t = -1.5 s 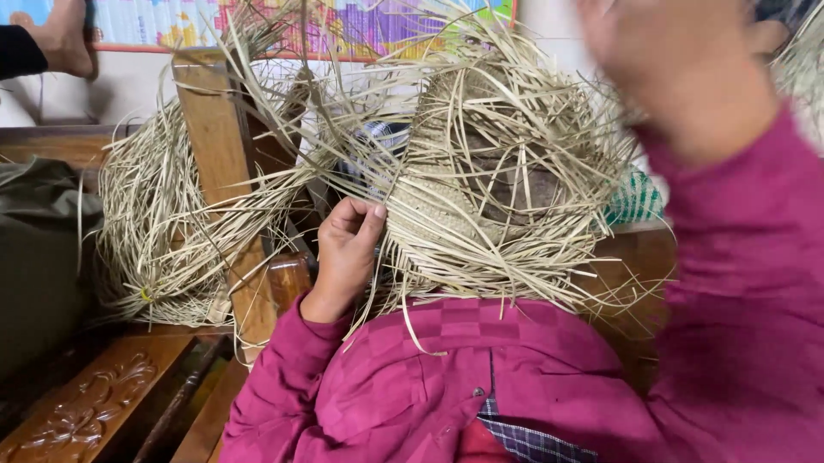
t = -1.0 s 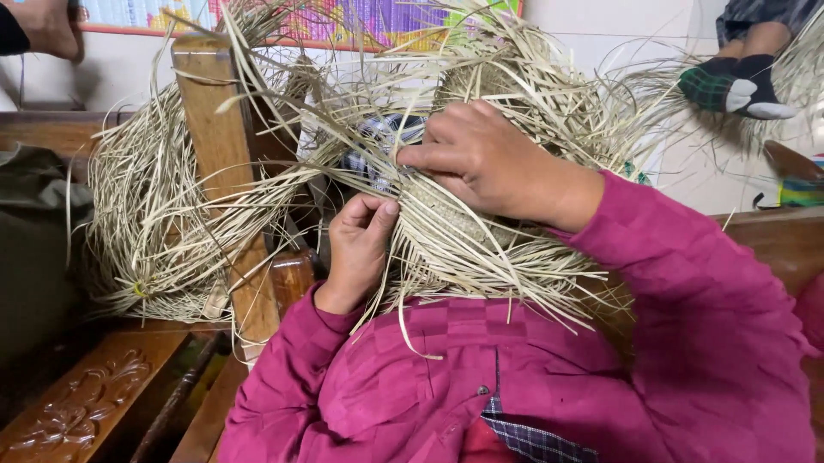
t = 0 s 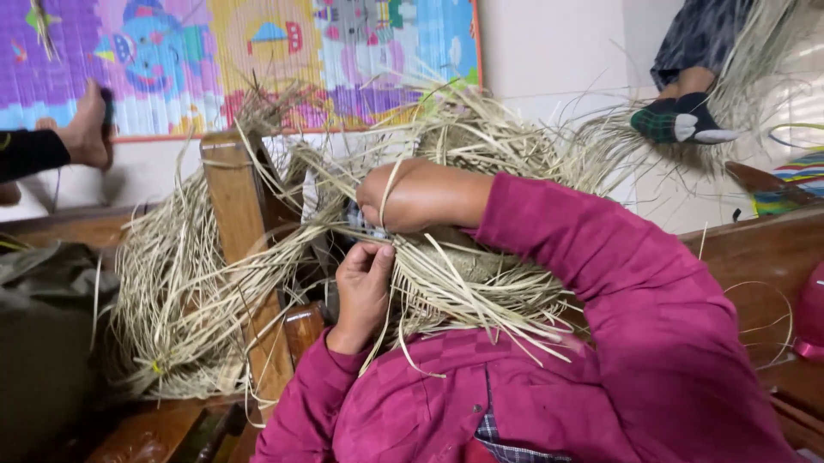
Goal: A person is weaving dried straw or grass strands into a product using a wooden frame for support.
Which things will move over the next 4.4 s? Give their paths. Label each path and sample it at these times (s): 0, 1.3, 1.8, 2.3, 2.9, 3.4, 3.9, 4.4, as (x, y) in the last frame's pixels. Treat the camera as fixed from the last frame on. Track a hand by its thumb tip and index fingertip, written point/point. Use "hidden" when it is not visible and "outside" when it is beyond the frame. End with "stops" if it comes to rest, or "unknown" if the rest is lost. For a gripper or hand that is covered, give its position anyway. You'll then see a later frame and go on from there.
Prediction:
partly woven straw piece on a round wooden mold: (474, 219) (483, 215) (484, 214) (485, 210) (475, 199) stops
right hand: (361, 216)/(377, 218) (431, 239)/(430, 241) (561, 231)/(560, 224) (662, 230)/(651, 244) (430, 242)/(427, 243) (407, 229)/(407, 230) (421, 236)/(419, 215) (425, 236)/(421, 226)

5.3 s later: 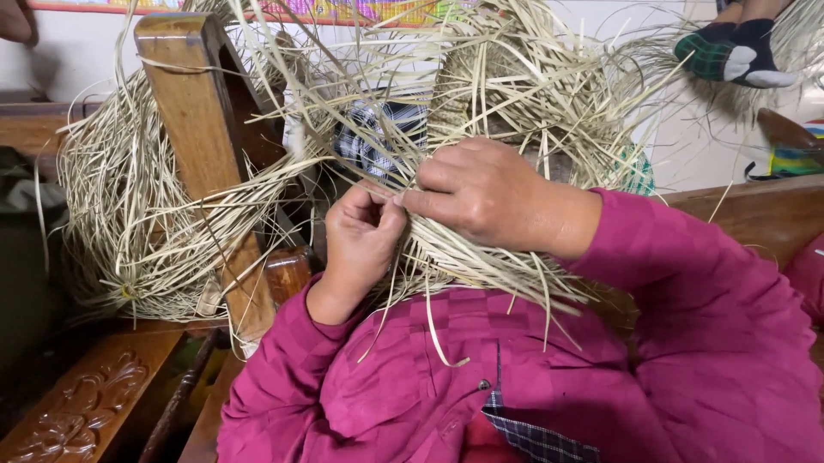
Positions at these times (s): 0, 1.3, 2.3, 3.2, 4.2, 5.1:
partly woven straw piece on a round wooden mold: (505, 148) (526, 158) (512, 154) stops
right hand: (414, 204)/(411, 201) (391, 210)/(388, 177) (416, 206)/(433, 195) (429, 215)/(415, 192) (394, 209)/(389, 197) (397, 212)/(392, 195)

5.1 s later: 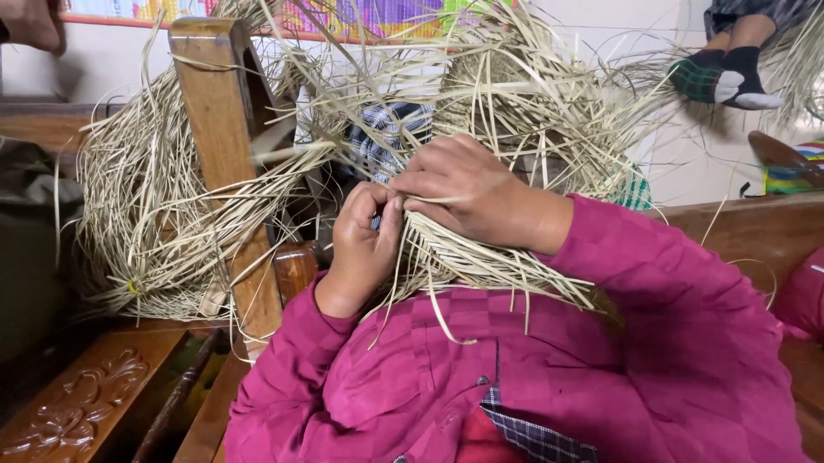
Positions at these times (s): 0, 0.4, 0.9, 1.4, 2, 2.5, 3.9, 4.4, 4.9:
partly woven straw piece on a round wooden mold: (509, 154) (512, 156) (506, 155) (519, 153) (519, 157) (527, 160) (509, 166) (466, 129) (463, 111)
left hand: (398, 199)/(395, 205) (394, 198)/(394, 204) (397, 195)/(400, 201) (389, 203)/(386, 203) (407, 176)/(410, 191) (427, 151)/(414, 164) (428, 145)/(429, 167) (397, 138)/(401, 140) (392, 117)/(396, 127)
right hand: (402, 203)/(397, 187) (401, 208)/(398, 194) (410, 211)/(421, 202) (378, 203)/(383, 177) (445, 236)/(445, 229) (488, 259)/(477, 270) (539, 135)/(538, 114) (490, 112)/(487, 108) (496, 87)/(491, 89)

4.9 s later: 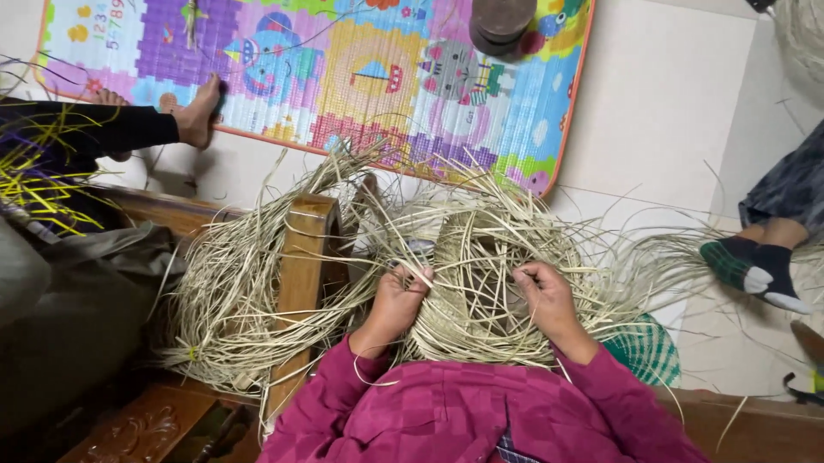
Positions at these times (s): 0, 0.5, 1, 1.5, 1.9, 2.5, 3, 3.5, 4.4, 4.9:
partly woven straw piece on a round wooden mold: (487, 283) (492, 311) (482, 374) (467, 387) (463, 393) (458, 384) (456, 371) (459, 391) (465, 422) (459, 421)
left hand: (429, 274)/(431, 280) (436, 297)/(444, 302) (428, 354)/(423, 363) (406, 373)/(404, 380) (395, 384)/(397, 393) (388, 391)/(393, 394) (404, 383)/(404, 375) (404, 395)/(411, 386) (408, 409)/(413, 405) (410, 405)/(409, 403)
right hand: (517, 273)/(513, 273) (534, 312)/(527, 312) (520, 368)/(513, 364) (490, 388)/(493, 372) (492, 389)/(497, 374) (481, 372)/(488, 359) (493, 358)/(495, 349) (492, 379)/(492, 370) outside/(414, 452) outside/(415, 456)

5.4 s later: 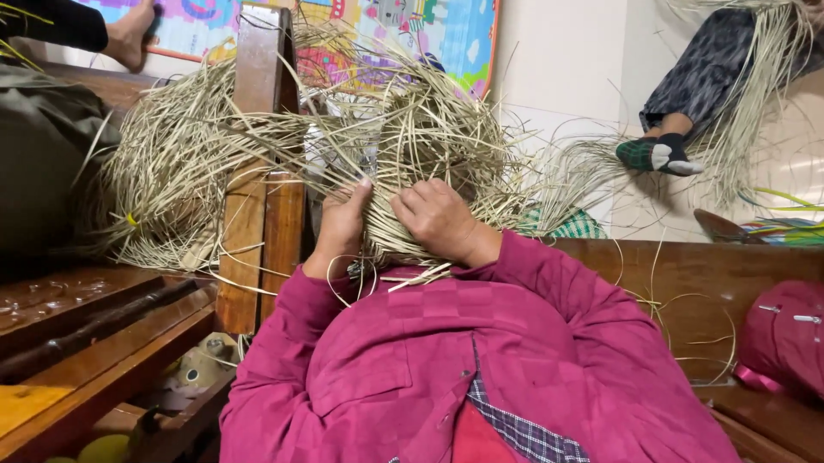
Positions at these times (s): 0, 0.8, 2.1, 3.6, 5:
left hand: (372, 177)/(373, 187) (385, 180)/(381, 187) (369, 180)/(377, 193) (387, 180)/(385, 190) (386, 187)/(386, 184)
right hand: (396, 208)/(394, 201) (393, 204)/(401, 196) (395, 196)/(399, 195) (512, 205)/(508, 198) (391, 195)/(383, 183)

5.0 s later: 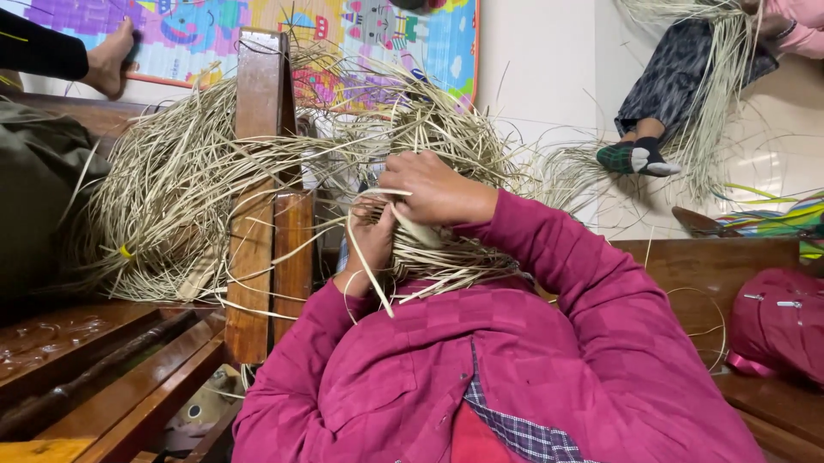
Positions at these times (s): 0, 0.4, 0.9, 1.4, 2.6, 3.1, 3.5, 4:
left hand: (393, 200)/(392, 197) (397, 196)/(398, 201) (392, 199)/(396, 222) (364, 180)/(375, 204) (373, 227)/(370, 234) (366, 226)/(372, 224) (368, 225)/(374, 220) (366, 234)/(372, 225)
right hand: (400, 207)/(392, 196) (383, 194)/(387, 187) (384, 269)/(374, 258) (364, 325)/(364, 317) (339, 363)/(323, 358) (401, 254)/(396, 246) (403, 227)/(403, 221) (405, 235)/(403, 230)

